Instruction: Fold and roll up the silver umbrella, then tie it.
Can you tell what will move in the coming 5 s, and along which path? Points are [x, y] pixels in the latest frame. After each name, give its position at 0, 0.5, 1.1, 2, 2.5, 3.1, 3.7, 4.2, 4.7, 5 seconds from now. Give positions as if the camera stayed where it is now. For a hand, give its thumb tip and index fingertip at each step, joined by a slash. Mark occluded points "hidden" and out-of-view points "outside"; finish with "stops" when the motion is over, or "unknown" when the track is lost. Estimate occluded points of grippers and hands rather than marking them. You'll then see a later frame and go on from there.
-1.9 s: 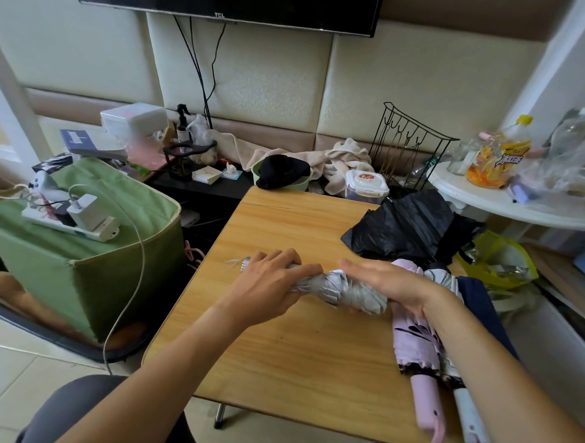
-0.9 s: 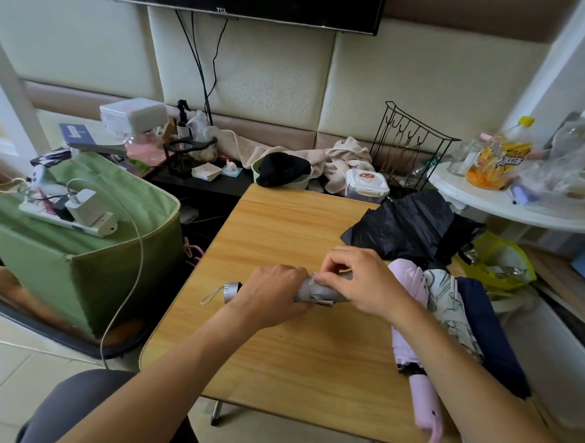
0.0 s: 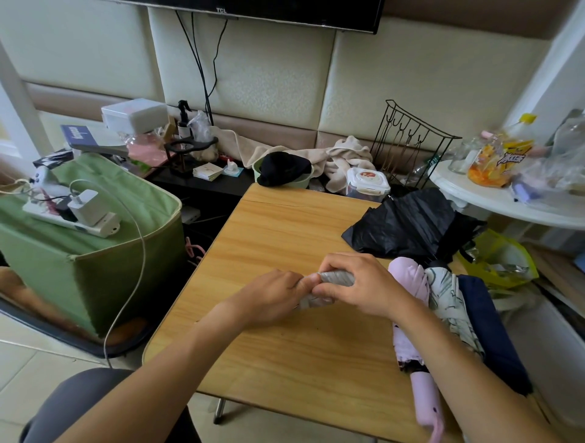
silver folding umbrella: [306, 294] [303, 302] [310, 314] [296, 259] [289, 283] [302, 297] [310, 288] [316, 285] [326, 279] [333, 285]
left hand: [320, 273]/[300, 302] [317, 273]/[299, 314] [339, 294]/[337, 318] [263, 233]/[249, 233] [290, 291]/[295, 274] [300, 299]/[308, 284] [302, 297]/[302, 287] [292, 296]/[294, 279] [288, 268]/[290, 248] [321, 265]/[321, 279]
right hand: [312, 288]/[324, 283] [312, 301]/[313, 287] [346, 236]/[340, 260] [314, 282]/[315, 260] [313, 287]/[315, 274] [311, 311]/[326, 307] [335, 288]/[326, 280] [344, 299]/[350, 289] [335, 304]/[350, 293] [320, 309]/[332, 302]

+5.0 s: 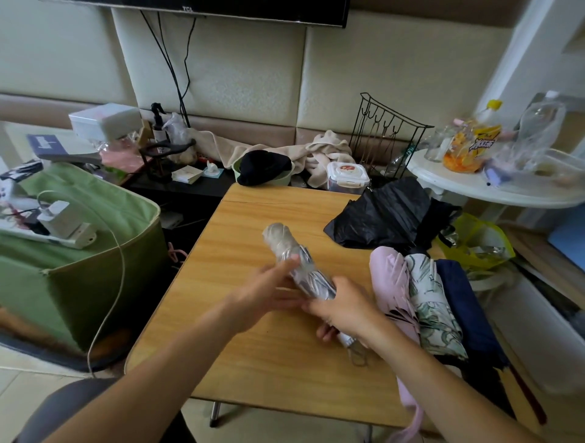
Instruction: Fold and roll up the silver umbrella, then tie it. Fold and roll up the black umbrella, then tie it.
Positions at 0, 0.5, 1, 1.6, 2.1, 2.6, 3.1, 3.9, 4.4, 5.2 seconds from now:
silver folding umbrella: [311, 279] [389, 283] [427, 304] [428, 297] stops
black folding umbrella: [390, 216] [390, 216] [390, 216] [381, 217] [356, 213] [291, 234] [299, 271] [279, 255] [283, 267] [287, 255]
left hand: [302, 260]/[304, 274] [337, 285]/[342, 283] [330, 306]/[334, 282] [319, 286]/[329, 277] [312, 274]/[321, 267] [301, 258]/[273, 229] [300, 289]/[275, 260] [240, 254]/[249, 212] [249, 278]/[236, 246] [262, 261]/[270, 250]
right hand: [304, 303]/[316, 296] [370, 275]/[387, 240] [398, 275]/[423, 263] [370, 231]/[404, 199] [342, 222]/[359, 185] [286, 228]/[315, 216] [308, 252]/[308, 256] [312, 250]/[324, 228] [332, 259]/[323, 247] [300, 278]/[298, 256]

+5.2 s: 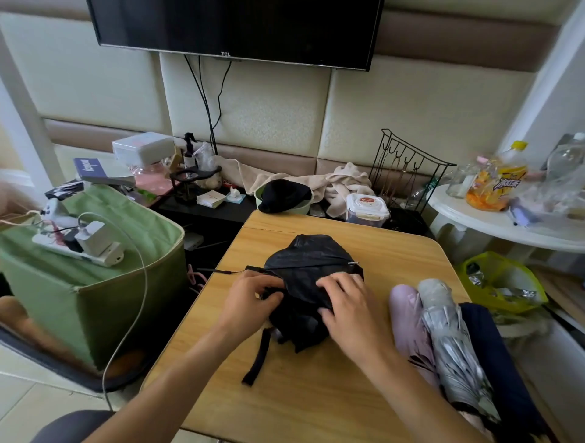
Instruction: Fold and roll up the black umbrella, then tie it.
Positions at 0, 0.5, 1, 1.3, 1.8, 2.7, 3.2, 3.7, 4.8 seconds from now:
black folding umbrella: [304, 288] [305, 287] [304, 289] [306, 291] [306, 289] [305, 289] [305, 291] [310, 301] [302, 299]
left hand: [279, 292]/[288, 282] [294, 284]/[291, 291] [264, 257]/[275, 262] [267, 270]/[273, 262] [265, 265]/[274, 256] [275, 269]/[274, 238] [258, 294]/[253, 299] [274, 319]/[261, 296] [284, 296]/[279, 293]
right hand: [317, 313]/[315, 289] [317, 280]/[314, 286] [307, 294]/[322, 256] [331, 265]/[333, 275] [353, 262]/[347, 261] [342, 264]/[351, 257] [315, 303]/[317, 268] [339, 271]/[335, 268] [305, 292]/[308, 287]

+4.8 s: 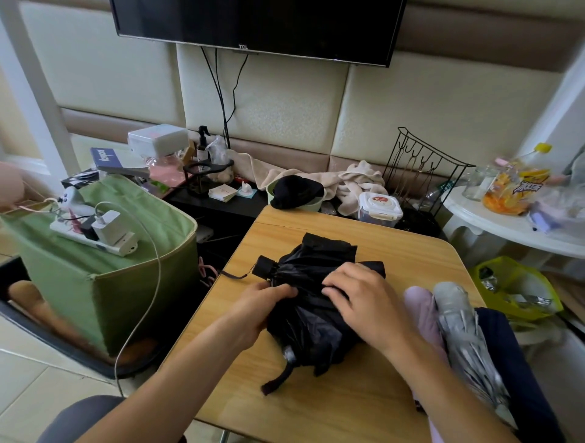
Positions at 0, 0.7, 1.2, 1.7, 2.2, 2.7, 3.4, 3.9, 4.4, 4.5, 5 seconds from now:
black folding umbrella: [315, 297] [321, 305] [319, 296] [319, 288] [328, 268] [326, 276] [322, 300] [325, 301] [313, 306] [315, 305] [330, 282]
left hand: [297, 293]/[292, 290] [303, 303]/[294, 288] [293, 278]/[272, 302] [291, 294]/[281, 285] [272, 269]/[288, 286] [279, 281]/[297, 275] [307, 313]/[316, 299] [279, 352]/[296, 349] [257, 298]/[259, 304] [263, 298]/[268, 308] [289, 307]/[292, 287]
right hand: [319, 290]/[323, 285] [332, 263]/[346, 279] [345, 254]/[353, 257] [338, 291]/[317, 280] [344, 290]/[334, 282] [348, 282]/[326, 262] [324, 280]/[338, 306] [324, 309]/[322, 319] [324, 317]/[337, 264] [321, 321]/[338, 264] [342, 273]/[347, 256]

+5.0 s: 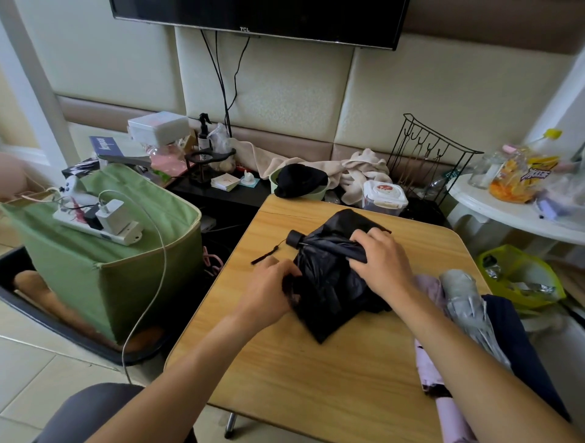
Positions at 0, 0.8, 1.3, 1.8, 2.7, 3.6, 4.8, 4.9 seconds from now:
black folding umbrella: [336, 269] [347, 266] [349, 269] [347, 272] [339, 276] [338, 277] [344, 272] [345, 272]
left hand: [296, 294]/[299, 274] [274, 302]/[307, 295] [289, 275]/[307, 289] [327, 305]/[319, 293] [287, 287]/[273, 302] [269, 292]/[276, 285] [297, 256]/[297, 265] [289, 258]/[290, 267]
right hand: [349, 260]/[354, 243] [313, 298]/[320, 298] [323, 262]/[327, 266] [354, 264]/[333, 257] [356, 275]/[351, 265] [351, 271]/[355, 279] [311, 272]/[321, 293] [307, 282]/[318, 305]

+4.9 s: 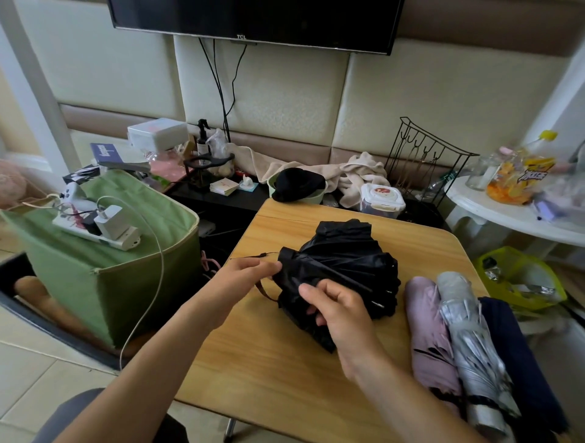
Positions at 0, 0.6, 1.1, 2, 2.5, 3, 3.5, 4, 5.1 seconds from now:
black folding umbrella: [338, 276] [332, 288] [330, 282] [330, 284] [331, 283] stops
left hand: [283, 262]/[284, 271] [271, 296]/[264, 310] [285, 287]/[278, 296] [272, 327]/[260, 328] [276, 314]/[264, 327] [275, 322]/[260, 326] [273, 311]/[258, 323] [272, 295]/[262, 295] [289, 262]/[295, 268]
right hand: [300, 286]/[311, 309] [273, 361]/[278, 380] [324, 276]/[319, 293] [306, 312]/[308, 290] [304, 295]/[290, 271] [280, 291]/[278, 296] [281, 289]/[284, 283] [267, 334]/[286, 308] [300, 280]/[318, 254]

